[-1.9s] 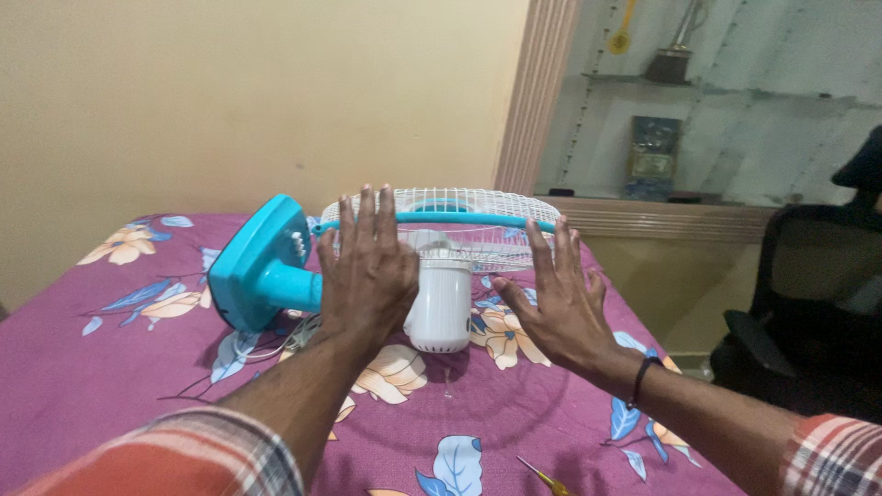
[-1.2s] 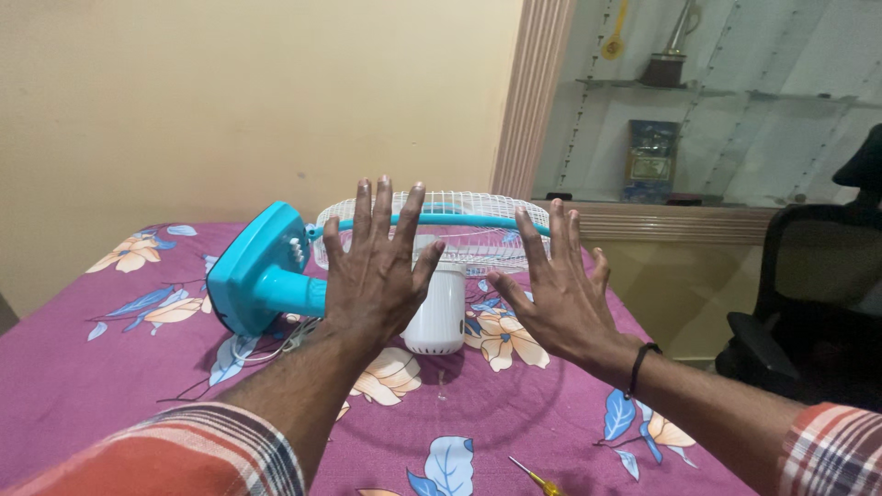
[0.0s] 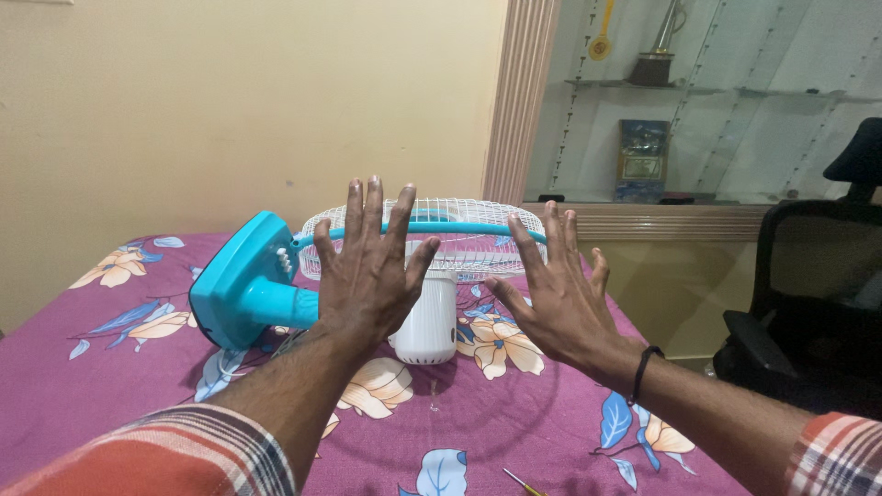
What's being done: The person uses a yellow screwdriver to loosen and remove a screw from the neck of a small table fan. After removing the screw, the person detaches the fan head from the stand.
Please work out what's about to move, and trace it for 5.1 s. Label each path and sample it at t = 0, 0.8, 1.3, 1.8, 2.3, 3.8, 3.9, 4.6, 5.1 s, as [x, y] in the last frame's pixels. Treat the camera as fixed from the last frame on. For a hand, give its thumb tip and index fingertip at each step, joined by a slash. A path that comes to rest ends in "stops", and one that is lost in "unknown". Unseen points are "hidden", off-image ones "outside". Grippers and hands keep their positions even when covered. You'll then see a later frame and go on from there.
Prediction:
turquoise and white table fan: [425, 276] [425, 276] [388, 256] [359, 258] [362, 264] [376, 266] stops
left hand: [432, 244]/[405, 187] [344, 238]/[326, 218] [338, 233]/[323, 223] [315, 188]/[324, 250] [310, 198]/[335, 250] [348, 249]/[315, 274] [360, 254]/[324, 276] [342, 246]/[337, 299] [380, 256]/[327, 295]
right hand: [492, 285]/[513, 221] [478, 251]/[508, 207] [515, 203]/[598, 218] [501, 172]/[489, 228] [499, 203]/[490, 238] [537, 239]/[539, 255] [539, 241]/[541, 257] [532, 236]/[529, 268] [544, 236]/[535, 268]

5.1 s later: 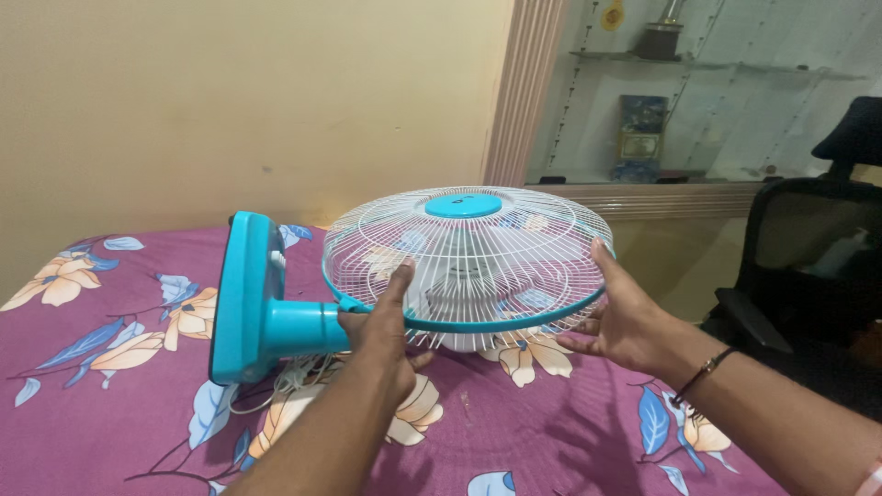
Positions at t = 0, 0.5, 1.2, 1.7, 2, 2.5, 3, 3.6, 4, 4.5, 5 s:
turquoise and white table fan: [419, 281] [413, 276] [413, 278] [412, 283] [408, 283] [402, 280] [437, 278] [425, 296] [437, 290] [412, 280] [404, 278]
yellow screwdriver: hidden outside outside outside outside [576, 412] [482, 320] [469, 296] [515, 247] [485, 244] [482, 221]
left hand: [414, 268]/[343, 311] [398, 244]/[359, 288] [393, 242]/[354, 287] [380, 242]/[332, 289] [371, 243]/[313, 296] [370, 241]/[359, 259] [422, 269]/[388, 298] [416, 275]/[375, 299] [431, 270]/[367, 297] [388, 234]/[418, 269] [395, 226]/[401, 271]
right hand: [598, 242]/[574, 273] [589, 375]/[586, 385] outside/[604, 486] outside outside [593, 445]/[580, 436] [497, 341]/[497, 340] [472, 310]/[481, 312] [510, 261]/[527, 263] [480, 260]/[497, 246] [478, 241]/[497, 232]

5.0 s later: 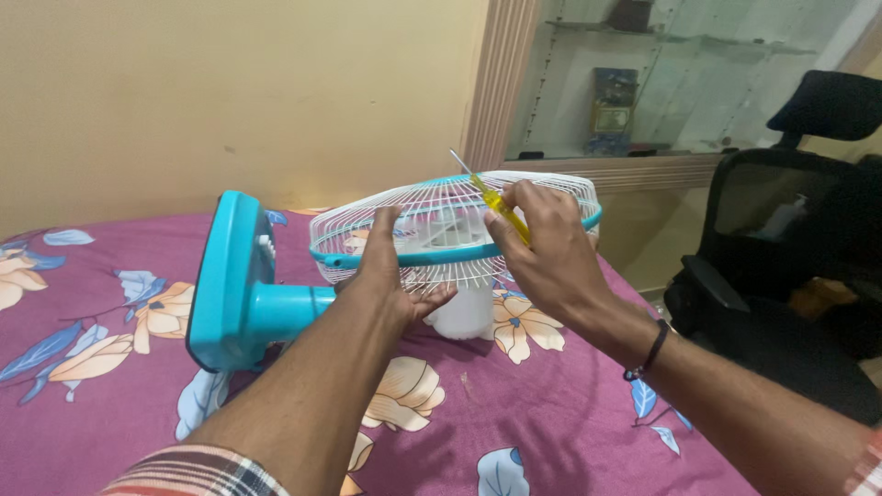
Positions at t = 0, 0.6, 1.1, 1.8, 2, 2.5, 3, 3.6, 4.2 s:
turquoise and white table fan: [408, 262] [383, 249] [383, 247] [387, 241] [387, 243] [386, 244] [387, 244] [387, 230] [385, 230]
yellow screwdriver: [493, 200] [474, 214] [447, 244] [366, 263] [363, 262] [356, 267] [354, 263] [356, 254] [352, 250]
left hand: [395, 207]/[399, 254] [357, 202]/[307, 253] [328, 228]/[321, 226] [317, 232]/[325, 251] [313, 234]/[323, 247] stops
right hand: [490, 221]/[506, 210] [481, 234]/[492, 236] [443, 258]/[456, 260] [375, 255]/[377, 292] [380, 259]/[369, 284] [371, 267]/[366, 283] [369, 258]/[344, 281] [368, 248]/[346, 268] [367, 250]/[356, 277]

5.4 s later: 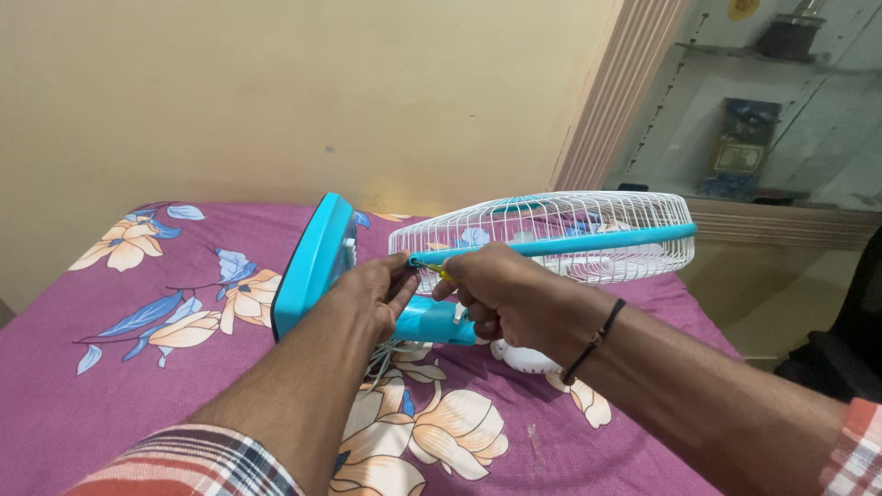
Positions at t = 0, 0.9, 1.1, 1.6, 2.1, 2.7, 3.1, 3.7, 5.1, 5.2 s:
yellow screwdriver: [441, 273] [444, 283] [444, 285] [450, 284] [446, 270] [447, 274] [455, 279] [449, 269] [456, 289] [454, 294]
right hand: [447, 275]/[434, 295] [448, 297]/[444, 283] [438, 305]/[438, 278] [473, 282]/[452, 301] [454, 271]/[464, 286] [454, 291]/[448, 273] [476, 275]/[453, 297] [459, 261]/[470, 282] [480, 297]/[473, 325] [478, 304]/[457, 323]

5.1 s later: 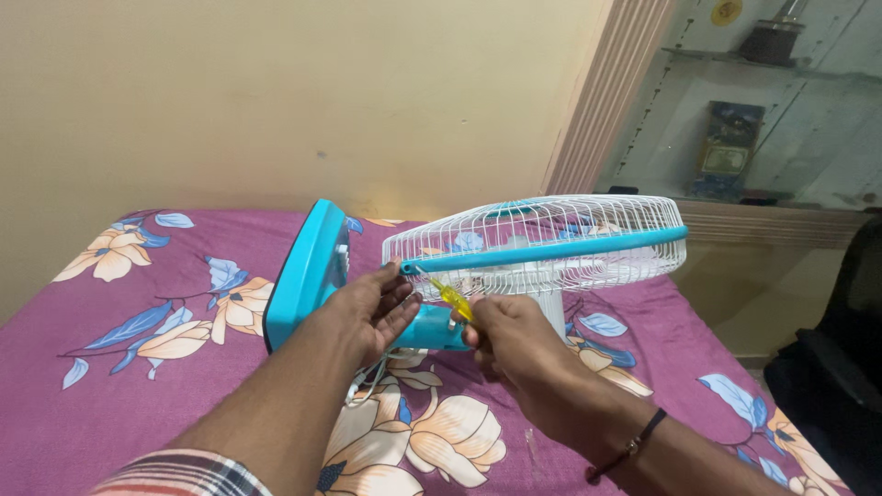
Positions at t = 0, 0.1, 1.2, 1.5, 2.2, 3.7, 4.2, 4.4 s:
turquoise and white table fan: [471, 269] [471, 270] [470, 268] [453, 260] [463, 261] [437, 248] [471, 269] [472, 270]
yellow screwdriver: [449, 296] [447, 301] [447, 288] [440, 269] [456, 267] [423, 269] [451, 287] [452, 295]
right hand: [474, 305]/[467, 333] [472, 311]/[451, 331] [468, 280]/[453, 310] [451, 265]/[461, 288] [461, 272]/[464, 256] [462, 282]/[447, 270] [472, 291]/[457, 313] [471, 291]/[452, 316]

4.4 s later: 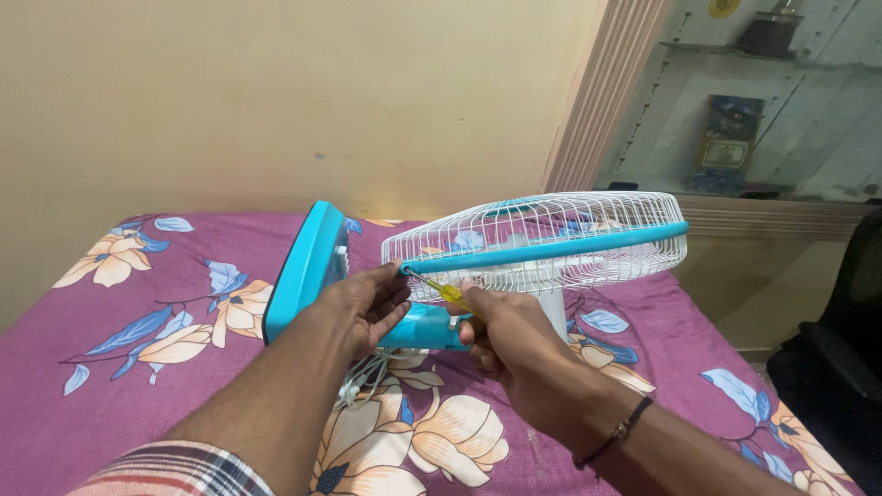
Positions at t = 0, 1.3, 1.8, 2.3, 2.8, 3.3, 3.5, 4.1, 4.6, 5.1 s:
turquoise and white table fan: [470, 267] [444, 258] [469, 269] [468, 268] [439, 263] [467, 265] [468, 269] [466, 263] [464, 258] [465, 269]
yellow screwdriver: [449, 292] [438, 271] [448, 296] [447, 292] [437, 269] [452, 280] [446, 300] [434, 283] [424, 279] [450, 297]
right hand: [469, 288]/[451, 313] [452, 287]/[460, 274] [473, 292]/[447, 322] [467, 280]/[441, 316] [477, 277]/[452, 263] [480, 286]/[463, 309] [472, 301]/[445, 325] [448, 275]/[445, 313] [458, 299]/[449, 286] [475, 296]/[451, 324]

